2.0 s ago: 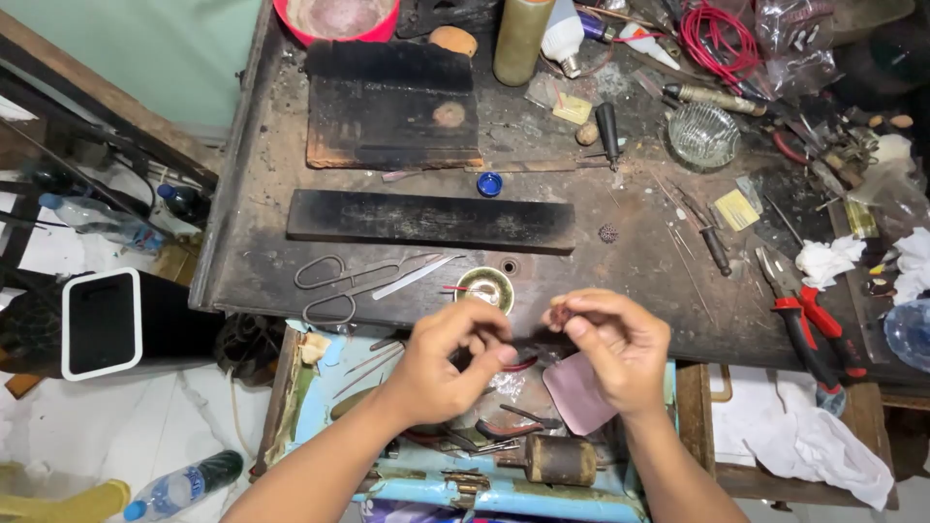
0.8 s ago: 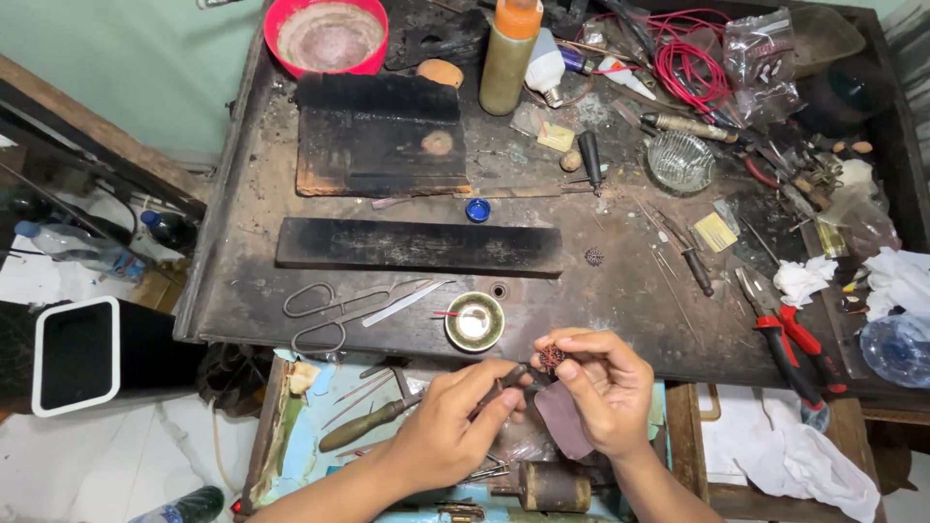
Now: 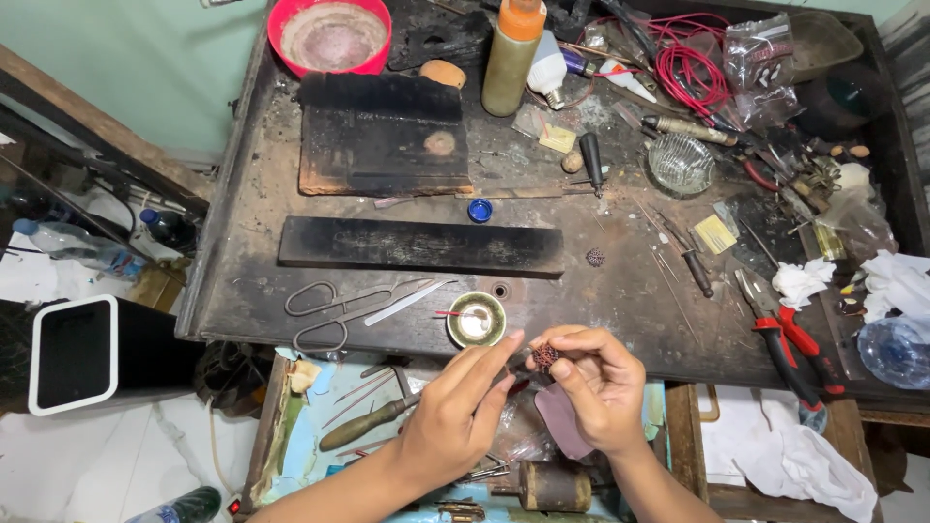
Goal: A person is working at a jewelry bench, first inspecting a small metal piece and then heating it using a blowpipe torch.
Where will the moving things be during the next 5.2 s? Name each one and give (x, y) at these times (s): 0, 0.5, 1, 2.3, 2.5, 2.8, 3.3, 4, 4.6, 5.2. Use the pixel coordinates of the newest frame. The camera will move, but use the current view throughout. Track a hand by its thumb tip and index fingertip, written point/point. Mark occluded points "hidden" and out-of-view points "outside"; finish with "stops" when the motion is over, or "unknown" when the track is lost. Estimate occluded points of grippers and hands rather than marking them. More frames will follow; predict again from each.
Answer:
small beaded copper ornament: (545, 356) (546, 357) (541, 357) (537, 356) (538, 355) (538, 356) (539, 357) (535, 361) (528, 347) (524, 333)
small red-handled pliers: (510, 369) (512, 364) (511, 362) (508, 361) (509, 361) (509, 362) (509, 362) (506, 365) (499, 363) (477, 363)
left hand: (506, 382)/(517, 336) (500, 379)/(509, 344) (492, 378)/(510, 343) (492, 382)/(507, 342) (494, 381)/(509, 342) (493, 381)/(508, 342) (495, 382)/(510, 343) (502, 383)/(511, 344) (507, 380)/(497, 361) (492, 367)/(490, 363)
right hand: (556, 364)/(553, 348) (556, 366)/(554, 350) (553, 365)/(551, 352) (550, 364)/(547, 351) (550, 363)/(548, 350) (551, 363)/(548, 350) (551, 365)/(549, 352) (547, 366)/(545, 355) (533, 375)/(538, 337) (523, 345)/(525, 323)

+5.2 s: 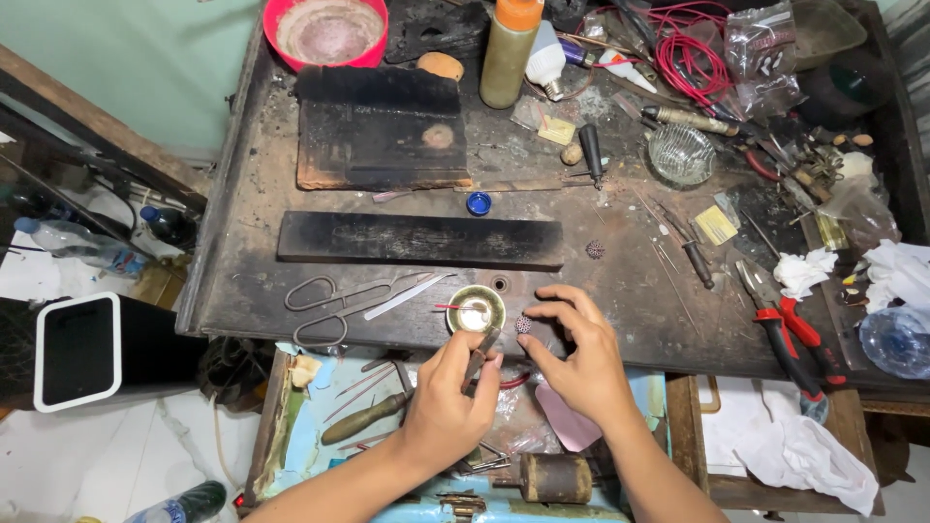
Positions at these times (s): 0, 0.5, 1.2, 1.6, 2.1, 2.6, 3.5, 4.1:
small red-handled pliers: (478, 356) (488, 377) (494, 404) (495, 423) (492, 424) (501, 413) (490, 416) (506, 397)
short thin copper wire: hidden (513, 365) (532, 396) (531, 418) (525, 424) (531, 410) (522, 413) (531, 391)
left hand: (493, 360)/(490, 356) (503, 377)/(500, 378) (503, 397)/(506, 400) (521, 416)/(509, 420) (523, 429)/(497, 426) (530, 432)/(501, 428) (530, 428)/(498, 430) (520, 412)/(527, 419)
right hand: (524, 337)/(526, 315) (520, 387)/(532, 357) (521, 406)/(540, 390) (522, 430)/(537, 411) (517, 433)/(532, 413) (527, 415)/(547, 402) (526, 420)/(535, 407) (540, 397)/(552, 387)

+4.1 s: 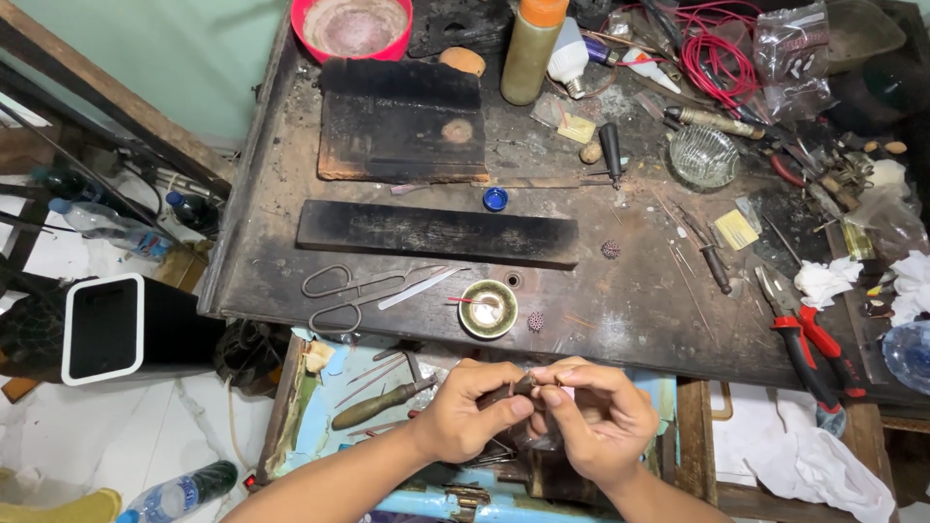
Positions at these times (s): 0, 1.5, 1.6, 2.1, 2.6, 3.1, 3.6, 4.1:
small red-handled pliers: (516, 388) (508, 382) (509, 380) (508, 379) (546, 415) (506, 435) stops
short thin copper wire: (541, 384) (530, 379) (530, 377) (529, 376) (589, 329) (525, 348) (513, 352) (514, 355)
left hand: (530, 403)/(536, 411) (523, 393)/(520, 409) (524, 393)/(518, 408) (523, 392)/(523, 405) (537, 425)/(532, 419) (510, 356)/(516, 349) (503, 351)/(509, 350) (503, 354)/(510, 351)
right hand: (549, 390)/(562, 380) (537, 385)/(548, 371) (539, 384)/(556, 360) (536, 380)/(545, 371) (584, 336)/(592, 329) (543, 355)/(549, 346) (518, 375)/(541, 342) (516, 376)/(539, 345)

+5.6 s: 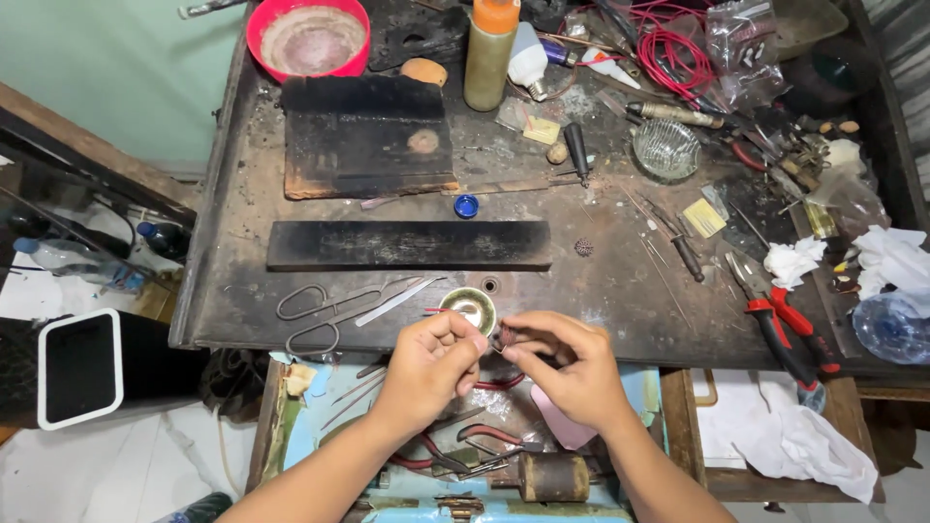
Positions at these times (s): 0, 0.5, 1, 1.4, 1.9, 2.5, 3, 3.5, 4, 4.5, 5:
small beaded copper ornament: (507, 334) (501, 346) (494, 351) (493, 352) (497, 373) (497, 384) (499, 384) (499, 389) (498, 394) (499, 368) (500, 359)
left hand: (482, 341)/(476, 352) (480, 352)/(472, 363) (483, 354)/(477, 365) (483, 353)/(479, 363) (489, 370)/(483, 380) (481, 383)/(480, 393) (483, 382)/(482, 392) (482, 387)/(483, 394) (477, 393)/(483, 397) (500, 384)/(489, 346) (494, 370)/(489, 349)
right hand: (508, 355)/(504, 324) (509, 361)/(506, 336) (505, 358)/(498, 342) (505, 360)/(497, 346) (513, 371)/(506, 372) (517, 387)/(506, 395) (519, 383)/(506, 394) (518, 391)/(505, 400) (519, 399)/(504, 407) (508, 383)/(511, 373) (502, 372)/(500, 347)

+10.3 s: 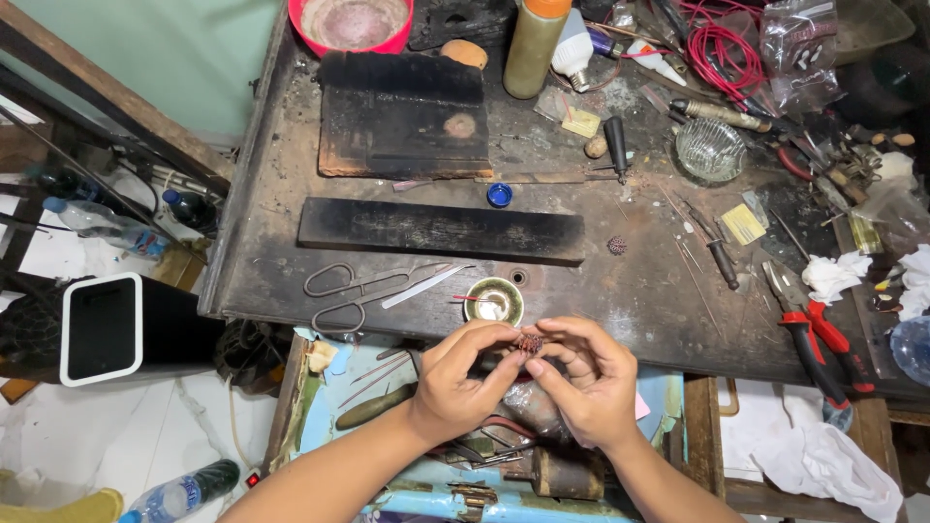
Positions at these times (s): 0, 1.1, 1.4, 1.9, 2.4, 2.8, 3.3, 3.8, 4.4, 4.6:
small beaded copper ornament: (530, 343) (541, 343) (542, 342) (534, 347) (534, 348) (540, 348) (542, 339) (583, 308) (563, 308) (554, 307)
left hand: (521, 354)/(515, 333) (521, 366)/(520, 344) (516, 353)/(523, 335) (516, 352)/(518, 337) (519, 355)/(518, 340) (523, 359)/(524, 346) (520, 351)/(526, 344) (448, 295)/(447, 279) (455, 301)/(456, 303) (453, 301)/(455, 305)
right hand: (531, 363)/(542, 326) (539, 365)/(555, 331) (532, 363)/(552, 335) (534, 361)/(548, 347) (526, 372)/(549, 346) (535, 358)/(551, 345) (531, 356)/(544, 328) (579, 326)/(591, 299) (564, 326)/(573, 301) (555, 325)/(563, 298)

